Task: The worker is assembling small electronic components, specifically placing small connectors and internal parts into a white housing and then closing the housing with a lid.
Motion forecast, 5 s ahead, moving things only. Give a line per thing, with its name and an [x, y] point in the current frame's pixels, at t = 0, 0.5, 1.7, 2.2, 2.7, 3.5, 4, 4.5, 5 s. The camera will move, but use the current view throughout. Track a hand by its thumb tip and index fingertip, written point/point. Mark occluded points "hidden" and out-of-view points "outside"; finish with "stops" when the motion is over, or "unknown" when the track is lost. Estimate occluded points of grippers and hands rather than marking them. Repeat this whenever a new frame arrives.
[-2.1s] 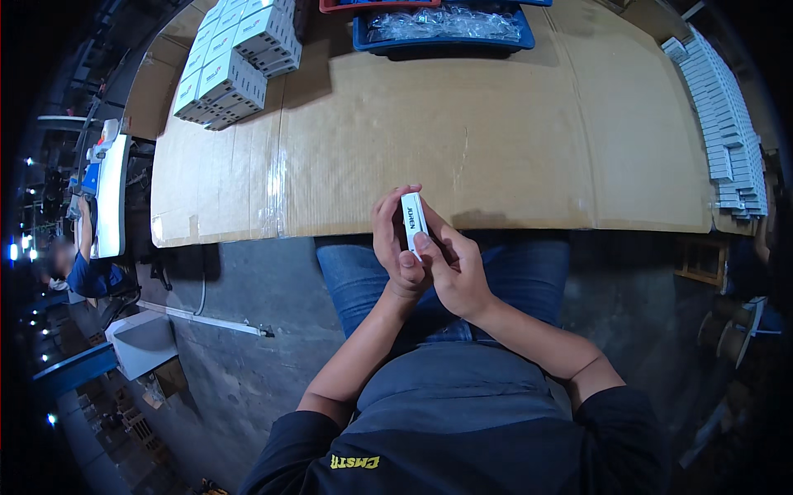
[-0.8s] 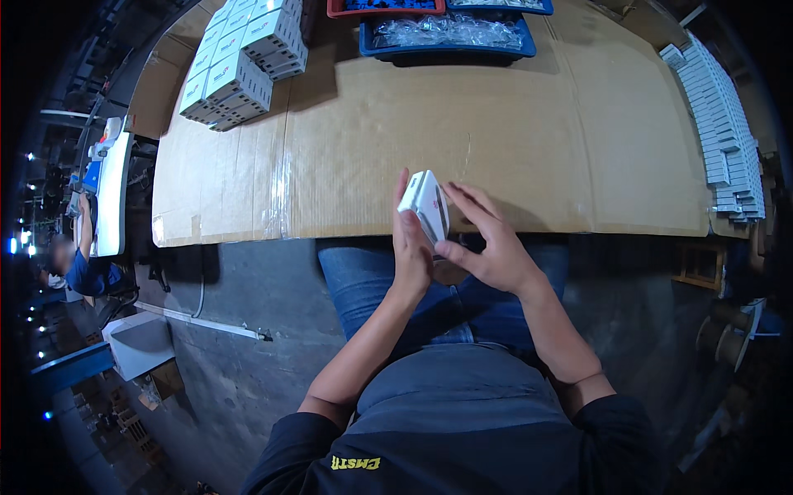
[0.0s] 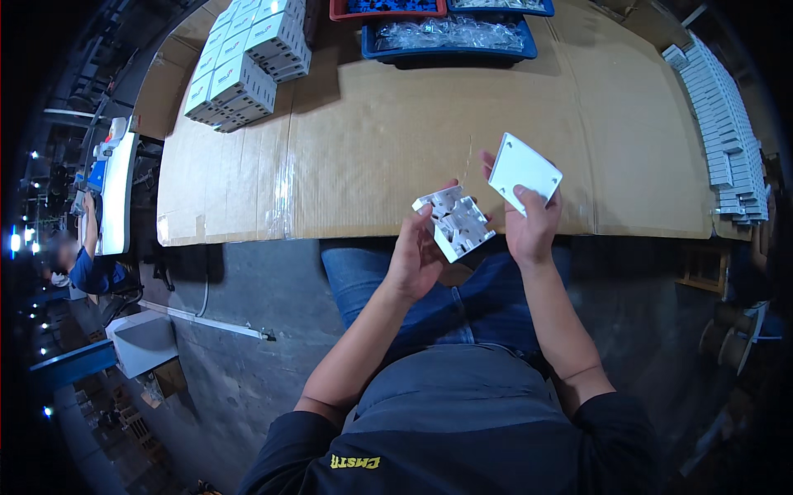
white square housing base: [455, 223] [442, 181] [426, 174] [427, 169] [427, 157] stops
white square lid: [524, 174] [511, 151] [504, 183] [504, 177] [497, 160] stops
small clear plastic bag: hidden hidden hidden hidden hidden [500, 12] [475, 116] [463, 175] [462, 161]
left hand: [422, 201]/[457, 187] [438, 211]/[408, 159] [431, 189]/[403, 137] [430, 192]/[404, 142] [433, 193]/[400, 141] [427, 184]/[402, 142] [457, 137]/[450, 126] [435, 153]/[445, 155] [450, 176]/[452, 175]
right hand: [520, 181]/[519, 153] [516, 157]/[527, 139] [510, 195]/[496, 166] [510, 201]/[493, 175] [489, 26]/[492, 26] [504, 11]/[510, 2] [499, 122]/[503, 90] [481, 168]/[477, 158] [501, 167]/[506, 156]

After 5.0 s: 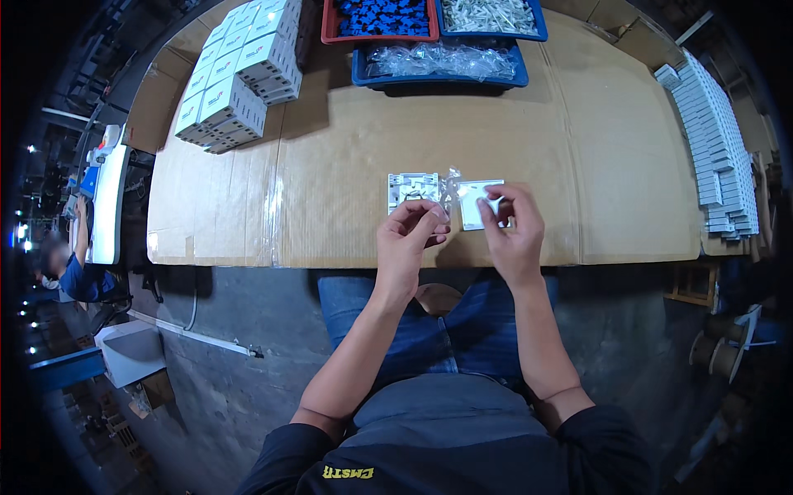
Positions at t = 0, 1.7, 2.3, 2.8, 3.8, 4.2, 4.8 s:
small clear plastic bag: [447, 194] [436, 211] [450, 235] [447, 259] [436, 253] [438, 260] [442, 264]
left hand: [435, 210]/[437, 209] [428, 217]/[425, 208] [451, 256]/[448, 221] [443, 243]/[458, 252] [425, 223]/[453, 256] [422, 234]/[454, 261] [430, 247]/[460, 271]
right hand: [486, 201]/[491, 190] [458, 218]/[455, 203] [455, 231]/[458, 218] [455, 246]/[439, 246] [491, 120]/[491, 124] [513, 4]/[511, 1] outside

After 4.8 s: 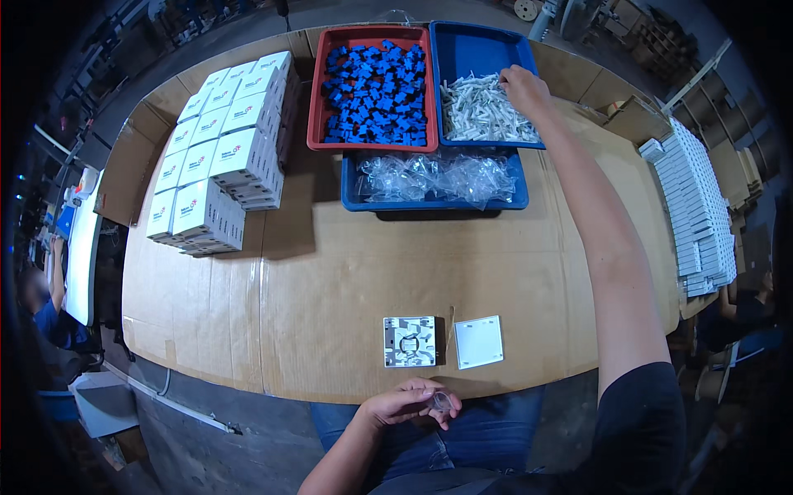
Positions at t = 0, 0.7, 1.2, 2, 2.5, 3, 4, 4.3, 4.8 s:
small clear plastic bag: [439, 403] [437, 401] [461, 385] [459, 394] [449, 376] [448, 390] [453, 394] [456, 377] [456, 379]
small metal screw: hidden [561, 198] [472, 378] hidden hidden hidden hidden hidden hidden
white plastic wall plug: hidden hidden hidden hidden hidden hidden [529, 88] [534, 228] [467, 374]
left hand: [428, 391]/[455, 405] [415, 394]/[454, 395] [446, 367]/[473, 369] [451, 378]/[464, 376] [430, 352]/[465, 363] [431, 368]/[467, 376] [437, 378]/[474, 378] [435, 354]/[473, 362] [442, 359]/[473, 365]
right hand: [505, 83]/[502, 81] [574, 192]/[566, 187] [479, 376]/[474, 368] [461, 398]/[443, 378] [470, 350]/[464, 340] [514, 125]/[510, 119] [537, 91]/[536, 84] [544, 229]/[542, 217] [475, 373]/[474, 365]

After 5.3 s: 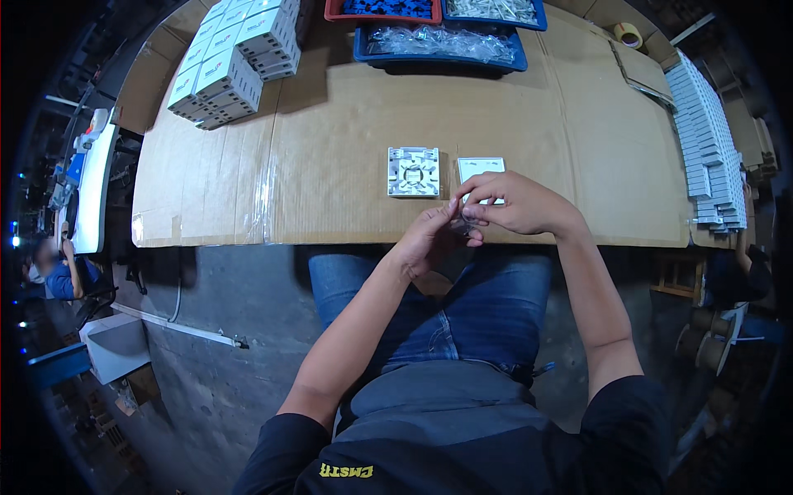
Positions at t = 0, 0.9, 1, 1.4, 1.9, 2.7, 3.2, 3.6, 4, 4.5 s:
small clear plastic bag: [461, 223] [460, 225] [459, 225] [459, 227] [460, 226] [473, 191] stops
left hand: [451, 197]/[477, 209] [451, 198]/[472, 207] [450, 197]/[471, 206] [449, 197]/[472, 205] [456, 202]/[473, 208] [458, 203]/[457, 196] stops
right hand: [470, 213]/[465, 214] [461, 207]/[455, 212] [459, 208]/[454, 215] [459, 208]/[456, 214] [456, 211]/[455, 218] [481, 201]/[476, 193] [470, 202]/[468, 185] [473, 197]/[474, 181] stops

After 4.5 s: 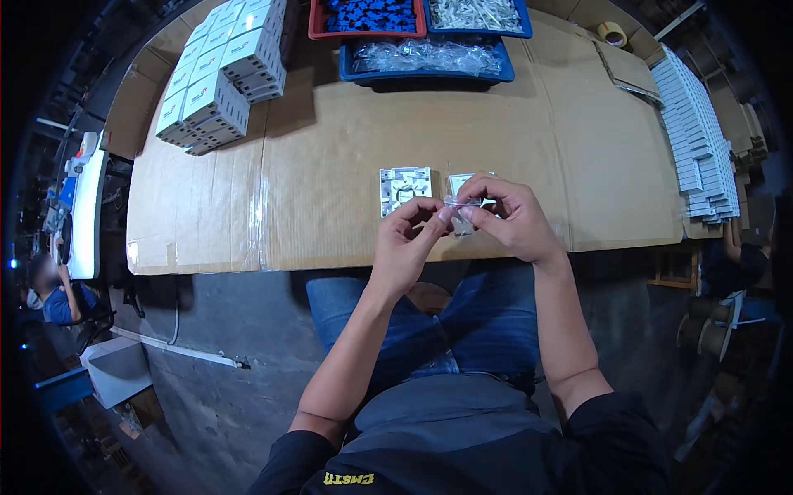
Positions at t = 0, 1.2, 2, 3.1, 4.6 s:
small clear plastic bag: [461, 215] [462, 222] [458, 222] [444, 229] [455, 241]
left hand: [447, 214]/[449, 211] [449, 208]/[447, 206] [437, 193]/[478, 223] [428, 199]/[465, 229] [452, 222]/[474, 245]
right hand: [465, 211]/[460, 204] [468, 224]/[458, 215] [468, 221]/[473, 222] [464, 157]/[458, 155] outside

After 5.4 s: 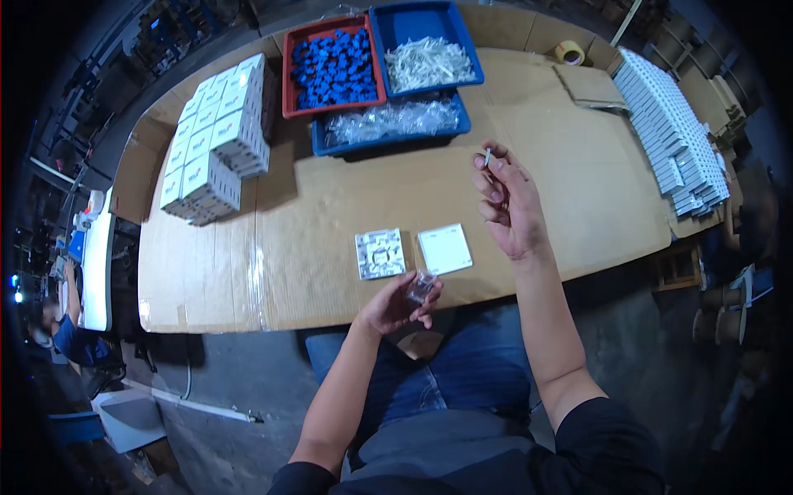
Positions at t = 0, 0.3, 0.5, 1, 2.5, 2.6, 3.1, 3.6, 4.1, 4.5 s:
small metal screw: [487, 157] [437, 244] [426, 262] hidden hidden hidden hidden hidden hidden hidden
white plastic wall plug: hidden hidden hidden hidden hidden hidden hidden [467, 67] [469, 131] [447, 218]
left hand: [410, 267]/[434, 290] [413, 262]/[447, 281] [413, 263]/[448, 280] [417, 268]/[445, 277] [417, 266]/[455, 281] [417, 268]/[453, 281] [419, 269]/[457, 284] [418, 267]/[455, 281] [408, 265]/[447, 276] [407, 258]/[448, 270]
right hand: [494, 160]/[484, 144] [442, 243]/[437, 240] [436, 261]/[433, 255] [431, 277]/[424, 279] [467, 74]/[465, 70] [472, 59]/[469, 53] [469, 53]/[467, 49] [478, 72]/[472, 72] [482, 140]/[466, 126] [461, 221]/[444, 207]

